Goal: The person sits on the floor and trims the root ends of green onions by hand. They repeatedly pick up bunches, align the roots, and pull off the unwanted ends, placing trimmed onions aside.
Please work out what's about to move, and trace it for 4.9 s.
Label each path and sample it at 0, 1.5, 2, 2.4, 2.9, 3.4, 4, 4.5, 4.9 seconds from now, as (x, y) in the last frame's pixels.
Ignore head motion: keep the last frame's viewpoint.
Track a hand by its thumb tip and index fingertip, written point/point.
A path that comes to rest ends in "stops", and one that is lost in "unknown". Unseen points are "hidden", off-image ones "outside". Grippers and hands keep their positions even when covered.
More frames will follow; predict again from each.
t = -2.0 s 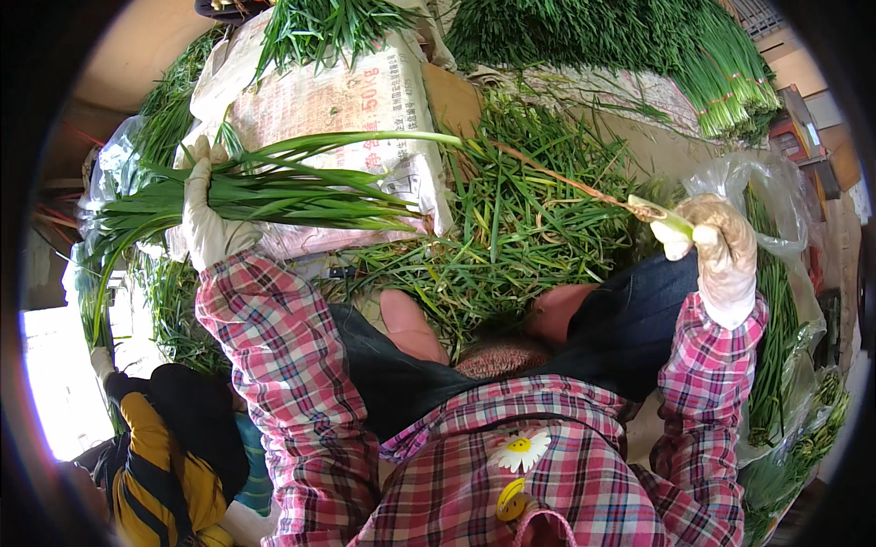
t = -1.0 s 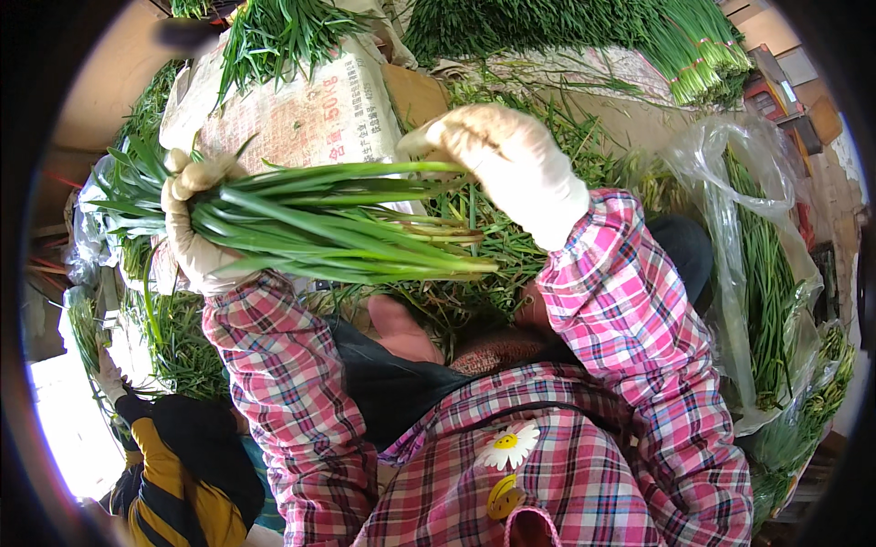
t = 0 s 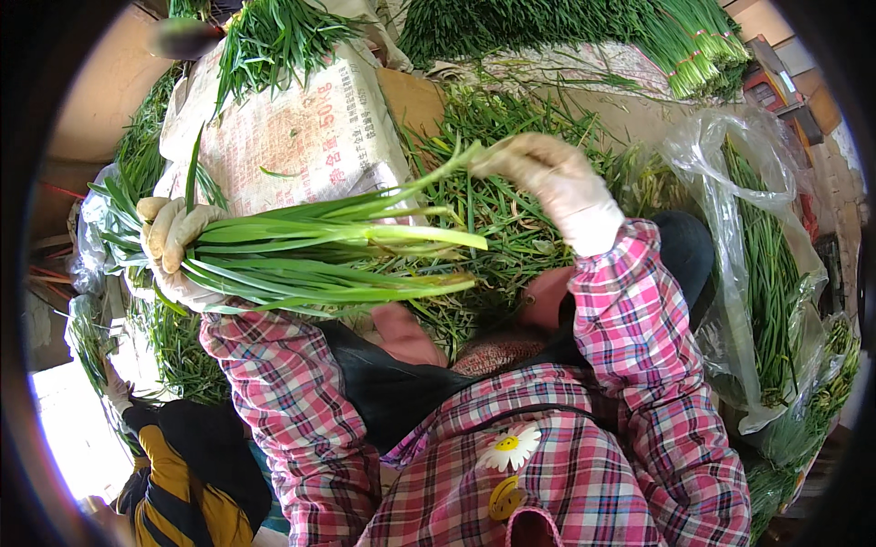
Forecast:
bunch of green onions: (281, 253) (285, 220) (284, 215) (279, 196) (296, 185) (314, 190) (313, 197) (241, 220) (276, 211)
left hand: (151, 232)/(157, 224) (187, 200)/(195, 175) (171, 206)/(181, 180) (206, 188)/(199, 170) (245, 157)/(242, 122) (246, 155)/(262, 128) (228, 163)/(246, 140) (154, 220)/(162, 191) (183, 191)/(197, 163)
right hand: (510, 164)/(493, 164) (469, 207)/(450, 205) (545, 187)/(521, 178) (460, 175)/(431, 177) (432, 185)/(429, 202) (434, 205)/(436, 218) (483, 213)/(441, 219) (695, 110)/(682, 100) (480, 210)/(464, 161)

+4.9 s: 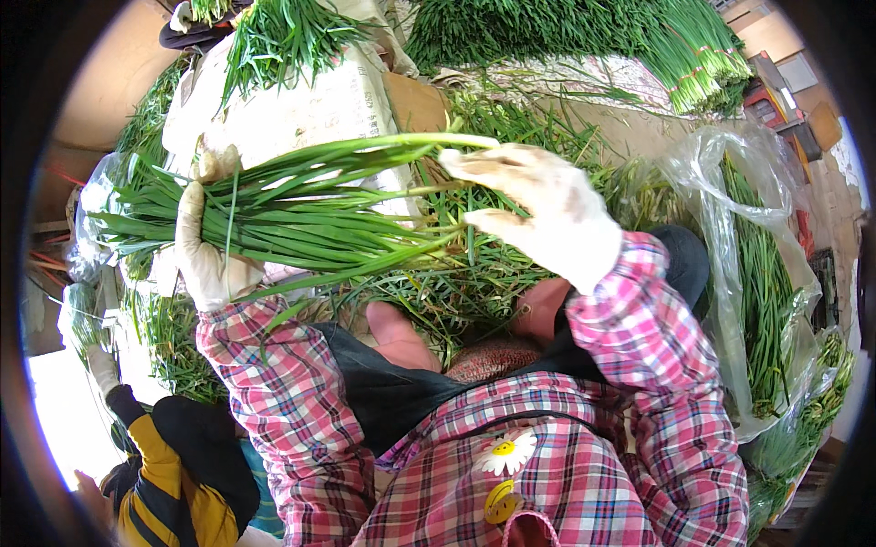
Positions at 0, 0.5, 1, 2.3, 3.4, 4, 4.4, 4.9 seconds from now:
bunch of green onions: (281, 213) (294, 225) (283, 231) (283, 198) (289, 203) (277, 198) (280, 203) (272, 206)
left hand: (188, 187)/(203, 160) (213, 182)/(230, 152) (174, 211)/(180, 191) (212, 171)/(221, 150) (185, 188)/(197, 189) (191, 203)/(197, 209) (191, 187)/(203, 190) (156, 218)/(166, 219)
right hand: (483, 220)/(469, 172) (450, 242)/(439, 245) (498, 214)/(491, 220) (695, 126)/(657, 87) (459, 239)/(450, 265) (503, 221)/(485, 182) (428, 262)/(440, 247) (501, 212)/(483, 204)

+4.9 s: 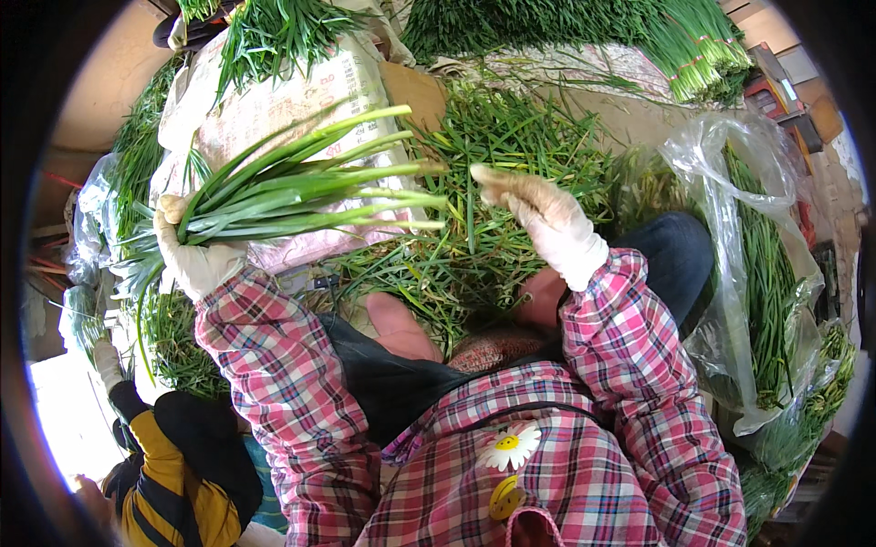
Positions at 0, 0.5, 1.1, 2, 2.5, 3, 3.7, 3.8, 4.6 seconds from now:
bunch of green onions: (271, 198) (282, 193) (290, 199) (304, 191) (263, 201) (262, 211) (252, 217) (254, 218) (286, 214)
left hand: (155, 215)/(165, 215) (184, 180)/(194, 176) (191, 180)/(201, 175) (192, 176)/(216, 165) (160, 236)/(166, 217) (144, 221)/(149, 194) (143, 213)/(140, 184) (141, 214)/(137, 186) (169, 216)/(163, 192)
right hand: (502, 200)/(483, 192) (442, 198)/(434, 178) (477, 182)/(460, 200) (462, 158)/(447, 151) (576, 149)/(572, 141) (432, 225)/(424, 212) (404, 279)/(400, 284) (405, 272)/(393, 280) (503, 168)/(475, 171)

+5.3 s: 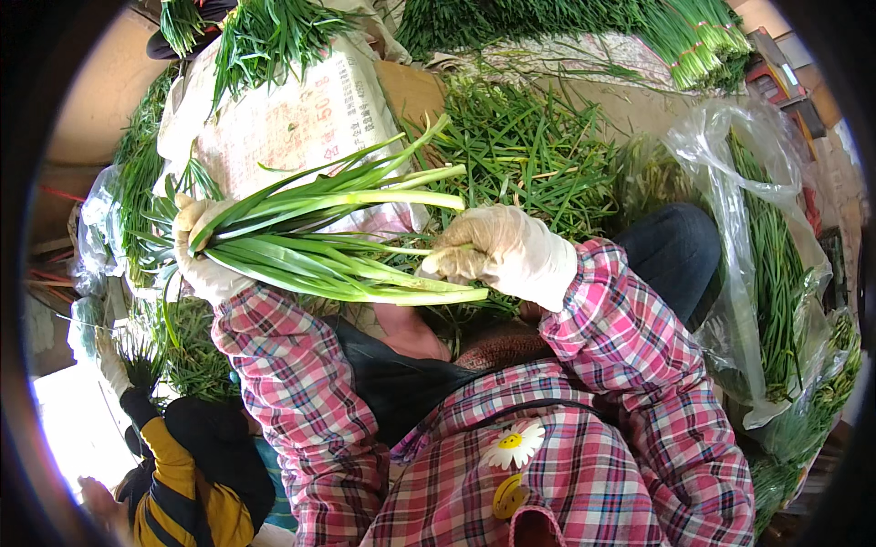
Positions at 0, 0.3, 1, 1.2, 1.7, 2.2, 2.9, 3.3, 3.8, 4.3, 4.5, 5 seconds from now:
bunch of green onions: (294, 232) (286, 229) (303, 243) (269, 277) (262, 295) (266, 295) (275, 243) (312, 201) (399, 159) (451, 146) (470, 129) (572, 57)
left hand: (184, 217)/(176, 204) (179, 231)/(186, 230) (181, 206)/(182, 232) (150, 282)/(145, 276) (151, 329)/(156, 340) (149, 323)/(152, 334) (187, 209)/(199, 198) (262, 140)/(271, 142) (213, 181)/(229, 169) (377, 199)/(382, 169) (454, 219)/(455, 177) (445, 248)/(441, 232)
right hand: (434, 266)/(426, 265) (522, 228)/(496, 237) (449, 203)/(434, 191) (458, 236)/(450, 225) (523, 189)/(490, 182) (477, 230)/(453, 202) (425, 317)/(384, 196) (402, 326)/(381, 283) (480, 260)/(459, 257) (522, 225)/(484, 222) (540, 212)/(507, 217) (649, 173)/(603, 176)

